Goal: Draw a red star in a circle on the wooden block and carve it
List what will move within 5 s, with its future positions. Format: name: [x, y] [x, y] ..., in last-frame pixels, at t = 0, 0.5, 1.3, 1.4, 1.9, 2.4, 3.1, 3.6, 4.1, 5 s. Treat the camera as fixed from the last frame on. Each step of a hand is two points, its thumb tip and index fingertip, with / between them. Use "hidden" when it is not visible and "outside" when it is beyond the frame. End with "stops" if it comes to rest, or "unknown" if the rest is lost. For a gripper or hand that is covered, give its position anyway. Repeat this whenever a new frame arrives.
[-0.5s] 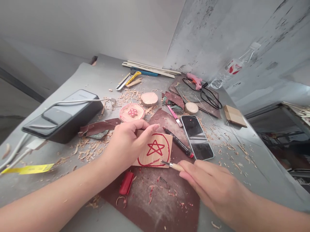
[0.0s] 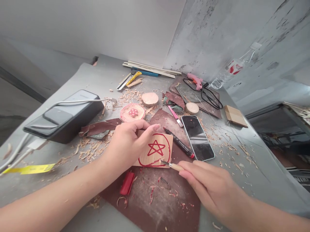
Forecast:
square wooden block with red star: [155, 150] [155, 149] [151, 144] [151, 144] [151, 144] [151, 145] stops
wooden-handled carving chisel: [179, 168] [186, 167] [168, 153] [163, 150] [160, 145] [161, 143] [162, 139] [163, 138] [171, 113] [167, 137]
left hand: [158, 125]/[151, 138] [159, 126]/[152, 139] [152, 122]/[148, 134] [151, 121]/[147, 134] [149, 121]/[147, 134] [148, 121]/[146, 134] [148, 121]/[145, 135] [149, 120]/[144, 135] [151, 123]/[145, 118] [150, 123]/[143, 130]
right hand: [184, 169]/[176, 174] [184, 168]/[180, 169] [177, 94]/[183, 117] [166, 92]/[173, 118] [158, 96]/[158, 119] [157, 98]/[158, 115] [156, 107]/[164, 116] [163, 103]/[162, 111] [163, 107]/[160, 111] [164, 100]/[169, 114]

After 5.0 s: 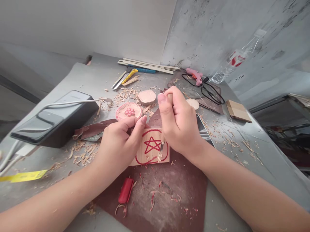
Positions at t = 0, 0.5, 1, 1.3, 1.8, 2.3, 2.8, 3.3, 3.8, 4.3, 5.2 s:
wooden-handled carving chisel: [163, 137] [160, 144] [164, 138] [170, 109] [156, 155] [167, 108] [161, 140] [157, 149] [157, 149] [157, 151] [155, 148]
left hand: [147, 123]/[140, 130] [148, 122]/[140, 131] [148, 121]/[138, 134] [148, 121]/[135, 137] [147, 125]/[140, 125] [146, 126]/[139, 125] [148, 123]/[142, 117] [147, 124]/[140, 120] [147, 124]/[140, 120] [148, 124]/[141, 119] [144, 119]/[135, 139]
right hand: [159, 97]/[164, 112] [156, 102]/[163, 114] [169, 95]/[169, 110] [160, 101]/[161, 113] [149, 110]/[156, 124] [158, 103]/[161, 117] [162, 101]/[166, 117] [153, 105]/[160, 116] [153, 106]/[160, 118] [154, 104]/[162, 118] [154, 103]/[161, 116]

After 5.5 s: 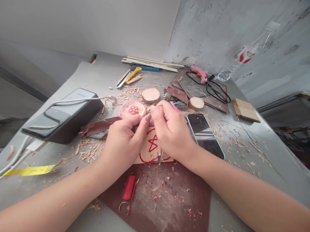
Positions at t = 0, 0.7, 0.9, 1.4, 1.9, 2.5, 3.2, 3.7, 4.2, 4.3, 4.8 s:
wooden-handled carving chisel: [160, 151] [158, 155] [164, 139] [157, 153] [161, 144] [161, 144] [160, 141] [156, 145] [158, 139] [160, 137] [158, 149]
right hand: [152, 106]/[161, 119] [150, 108]/[159, 121] [163, 98]/[170, 116] [151, 108]/[158, 119] [166, 100]/[170, 115] [164, 99]/[171, 116] [163, 100]/[170, 116] [150, 105]/[158, 116] [148, 104]/[157, 116] [154, 100]/[163, 114] [152, 107]/[160, 119]

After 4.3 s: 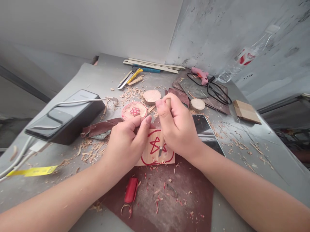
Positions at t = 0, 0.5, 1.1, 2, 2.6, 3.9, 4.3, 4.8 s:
square wooden block with red star: [155, 147] [154, 149] [157, 148] [150, 125] [154, 128] [152, 132] [155, 141] [163, 133]
wooden-handled carving chisel: [162, 139] [160, 151] [191, 104] [187, 142] [176, 135] [183, 140] [186, 141] [191, 129]
black-barrelled red permanent marker: hidden hidden [190, 152] [195, 150] [195, 146] [188, 163] [191, 179] [191, 179]
left hand: [149, 120]/[141, 138] [149, 119]/[142, 137] [158, 124]/[151, 132] [152, 108]/[141, 112] [158, 111]/[142, 115] [155, 114]/[144, 116] [164, 129]/[147, 119] [164, 113]/[151, 119]
right hand: [156, 102]/[165, 116] [153, 108]/[161, 120] [184, 86]/[200, 99] [187, 147]/[184, 147] [192, 144]/[179, 135] [186, 164]/[173, 156] [184, 144]/[177, 138] [193, 129]/[182, 130]

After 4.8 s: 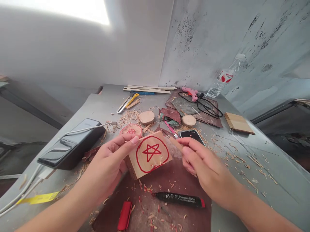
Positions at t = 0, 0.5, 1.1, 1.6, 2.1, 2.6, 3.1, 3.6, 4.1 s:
square wooden block with red star: [150, 153] [155, 156] [156, 172] [152, 169] [143, 157] [158, 169] [148, 173] [147, 176] [144, 164]
wooden-handled carving chisel: [178, 146] [185, 148] [188, 150] [180, 160] [182, 148] [189, 140] [189, 153] [158, 175] [152, 188]
left hand: [147, 137]/[141, 140] [149, 142]/[145, 138] [149, 145]/[169, 154] [143, 141]/[162, 146] [129, 131]/[160, 139] [131, 139]/[159, 148] [142, 147]/[150, 152] [142, 152]/[156, 133] [137, 149]/[147, 130]
right hand: [178, 147]/[171, 147] [168, 160]/[170, 152] [169, 160]/[170, 151] [169, 159]/[169, 163] [172, 150]/[173, 159] [175, 145]/[182, 153] [178, 155]/[172, 153] [170, 182]/[151, 164] [169, 190]/[143, 175]

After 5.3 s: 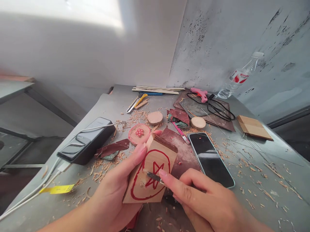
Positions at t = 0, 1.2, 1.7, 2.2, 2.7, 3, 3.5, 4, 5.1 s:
square wooden block with red star: [151, 171] [149, 172] [158, 167] [162, 159] [164, 164] stops
wooden-handled carving chisel: [164, 182] [170, 178] [173, 171] [176, 161] [180, 167] [174, 165] [165, 162] [161, 162] [162, 161]
left hand: [154, 146]/[168, 148] [154, 153]/[166, 158] [159, 144]/[172, 143] [153, 139]/[154, 126] [156, 188]/[155, 142] [155, 189]/[157, 138] [152, 184]/[158, 139] [149, 181]/[158, 140] [150, 179]/[159, 139]
right hand: [184, 194]/[160, 172] [189, 189]/[163, 167] [184, 179]/[161, 162] [182, 166]/[164, 152] [187, 167]/[169, 165] [181, 165]/[169, 172] [184, 169]/[163, 163] [187, 174]/[160, 158] [170, 161]/[159, 166]

